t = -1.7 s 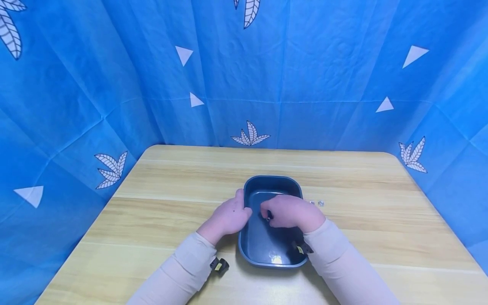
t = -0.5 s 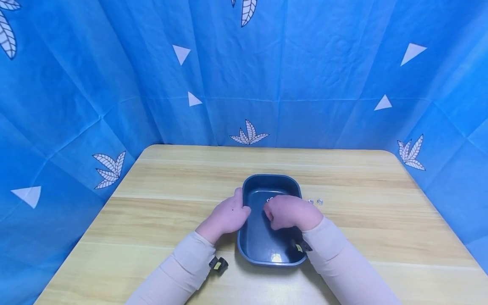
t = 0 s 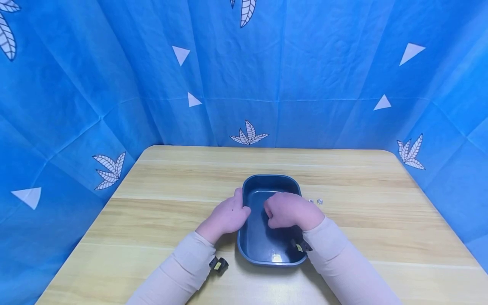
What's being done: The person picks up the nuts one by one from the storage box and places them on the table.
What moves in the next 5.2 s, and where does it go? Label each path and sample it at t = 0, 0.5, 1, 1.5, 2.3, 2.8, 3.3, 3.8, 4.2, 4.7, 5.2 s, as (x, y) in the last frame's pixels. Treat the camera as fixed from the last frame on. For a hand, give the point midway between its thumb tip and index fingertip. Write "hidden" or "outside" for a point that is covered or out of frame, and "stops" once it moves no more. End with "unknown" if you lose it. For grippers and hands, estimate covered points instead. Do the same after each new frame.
right hand: (270, 221) (271, 218) (273, 218) (276, 217) (298, 199) (311, 192) (318, 191) (307, 198) (303, 202) (304, 199) (305, 193)

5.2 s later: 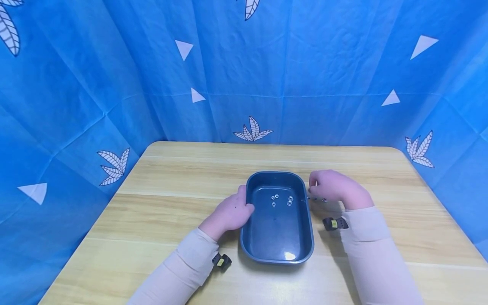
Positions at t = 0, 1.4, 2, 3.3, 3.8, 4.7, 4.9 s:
small silver hex nut: (273, 197) (273, 197) (273, 197) (273, 197) (273, 197) (273, 208) (273, 210)
right hand: (309, 190) (303, 187) (284, 190) (269, 203) (274, 205) (277, 208) (278, 209)

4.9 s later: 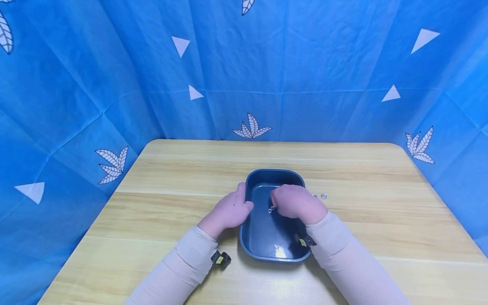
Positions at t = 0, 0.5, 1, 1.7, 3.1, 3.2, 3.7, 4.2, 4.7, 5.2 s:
right hand: (277, 207) (278, 209) (276, 205) (277, 202) (291, 193) (293, 191) (309, 185) (317, 186) (306, 188) (306, 189)

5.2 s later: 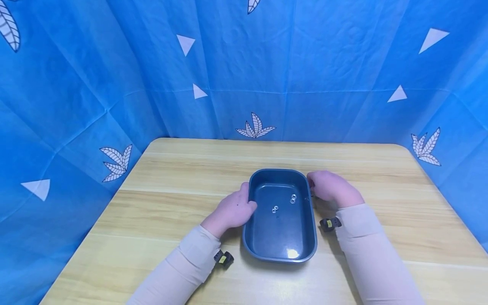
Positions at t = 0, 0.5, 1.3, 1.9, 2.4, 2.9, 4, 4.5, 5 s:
right hand: (309, 189) (312, 184) (303, 179) (288, 187) (283, 191) (279, 196) (270, 206) (275, 210) (278, 211)

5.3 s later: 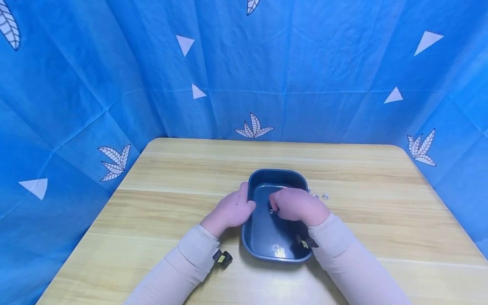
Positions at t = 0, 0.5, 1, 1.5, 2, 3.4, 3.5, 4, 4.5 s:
right hand: (277, 211) (278, 212) (275, 211) (271, 209) (273, 206) (295, 188) (297, 187) (312, 184) (313, 189)

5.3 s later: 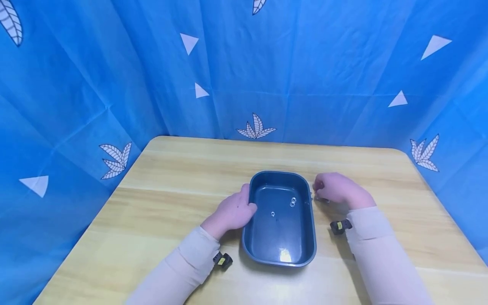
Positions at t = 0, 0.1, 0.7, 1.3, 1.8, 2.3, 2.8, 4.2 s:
right hand: (314, 192) (314, 191) (310, 185) (289, 186) (271, 194) (268, 209) (269, 212) (270, 212)

